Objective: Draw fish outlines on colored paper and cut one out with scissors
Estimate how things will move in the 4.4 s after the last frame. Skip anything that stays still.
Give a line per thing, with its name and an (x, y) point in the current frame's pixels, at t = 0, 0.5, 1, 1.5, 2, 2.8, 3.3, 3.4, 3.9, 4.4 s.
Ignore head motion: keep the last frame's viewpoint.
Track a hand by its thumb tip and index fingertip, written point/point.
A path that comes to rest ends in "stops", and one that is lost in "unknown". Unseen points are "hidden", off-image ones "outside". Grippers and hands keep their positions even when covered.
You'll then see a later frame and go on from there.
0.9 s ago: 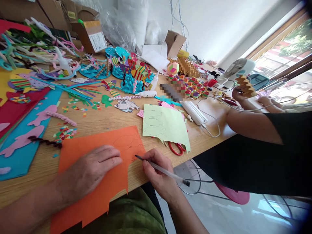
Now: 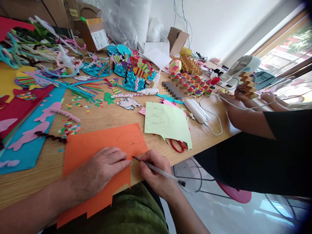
clear pen with black ends: (158, 170) (159, 171) (160, 171) (160, 170) (160, 170) (160, 170) (165, 168) (165, 170) (161, 167) (162, 168)
right hand: (143, 163)/(140, 164) (144, 163)/(141, 164) (145, 162)/(142, 164) (144, 163)/(140, 164) (145, 163)/(141, 165) (145, 163)/(142, 164) (148, 162)/(147, 165) (148, 162)/(147, 164) (145, 162)/(142, 163) (146, 162)/(144, 165)

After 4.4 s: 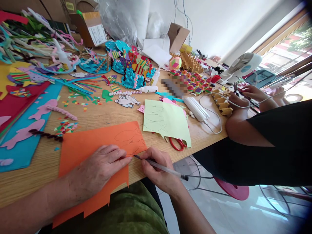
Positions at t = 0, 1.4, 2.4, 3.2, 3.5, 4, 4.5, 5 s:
clear pen with black ends: (160, 166) (162, 166) (161, 166) (159, 167) (163, 164) (169, 171) (151, 162) (148, 160)
left hand: (119, 162)/(132, 159) (119, 161)/(132, 159) (119, 161)/(132, 159) (120, 161)/(131, 159) (118, 160)/(131, 159) (93, 162)/(114, 164) (105, 153)/(117, 159) (108, 153)/(121, 154)
right hand: (144, 161)/(142, 163) (146, 160)/(144, 162) (146, 161)/(144, 163) (143, 161)/(141, 163) (146, 159)/(145, 161) (149, 161)/(148, 164) (135, 154)/(134, 158) (135, 152)/(132, 153)

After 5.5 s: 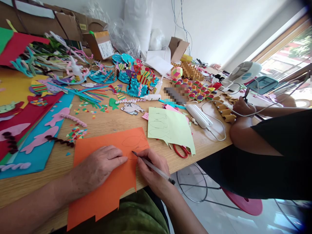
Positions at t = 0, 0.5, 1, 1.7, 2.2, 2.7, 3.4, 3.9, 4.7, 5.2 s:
clear pen with black ends: (153, 166) (156, 169) (159, 171) (153, 166) (157, 170) (159, 168) (156, 167) (159, 170) (155, 169) (154, 170)
right hand: (140, 158)/(137, 158) (143, 161)/(141, 164) (145, 164)/(144, 168) (140, 159)/(137, 159) (145, 163)/(143, 166) (144, 161)/(143, 165) (142, 159)/(140, 162) (146, 164)/(145, 168) (142, 163)/(140, 166) (142, 163)/(140, 166)

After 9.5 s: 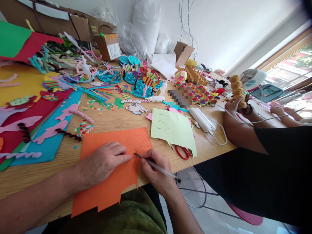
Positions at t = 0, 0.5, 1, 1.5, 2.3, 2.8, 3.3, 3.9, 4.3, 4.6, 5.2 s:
clear pen with black ends: (157, 166) (157, 167) (158, 166) (154, 166) (153, 167) (154, 167) (153, 167) (153, 167) (155, 167) (171, 165) (166, 144)
left hand: (120, 157)/(130, 160) (122, 156)/(130, 159) (120, 156)/(130, 160) (120, 154)/(129, 159) (120, 155)/(128, 159) (120, 155)/(129, 160) (119, 156)/(129, 160) (119, 155)/(129, 160) (119, 155)/(129, 159) (121, 155)/(129, 160) (112, 149)/(127, 153)
right hand: (144, 159)/(143, 163) (144, 159)/(143, 163) (144, 159)/(143, 162) (141, 160)/(139, 163) (141, 160)/(139, 162) (141, 160)/(140, 162) (140, 160)/(139, 163) (140, 160)/(139, 162) (142, 160)/(140, 163) (151, 155)/(149, 156) (151, 139)/(150, 139)

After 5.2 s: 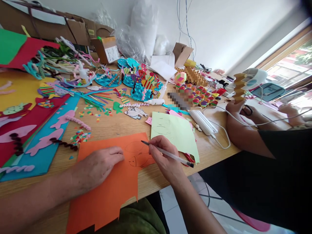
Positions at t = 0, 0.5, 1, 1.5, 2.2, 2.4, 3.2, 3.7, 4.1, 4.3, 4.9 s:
clear pen with black ends: (167, 153) (161, 159) (152, 160) (150, 161) (150, 159) (150, 159) (152, 161) (156, 162) (156, 161) (152, 160) (153, 161)
left hand: (110, 158)/(126, 162) (118, 154)/(125, 162) (117, 153)/(128, 159) (118, 153)/(127, 159) (120, 156)/(127, 160) (119, 155)/(127, 160) (119, 154)/(127, 159) (118, 154)/(128, 160) (117, 153)/(128, 160) (117, 153)/(127, 160) (119, 154)/(127, 160)
right hand: (151, 147)/(149, 147) (144, 152)/(143, 153) (140, 153)/(136, 153) (140, 155)/(135, 154) (140, 153)/(135, 153) (140, 153)/(135, 153) (141, 154)/(138, 155) (146, 159)/(140, 160) (145, 157)/(141, 158) (142, 153)/(138, 154) (142, 155)/(138, 156)

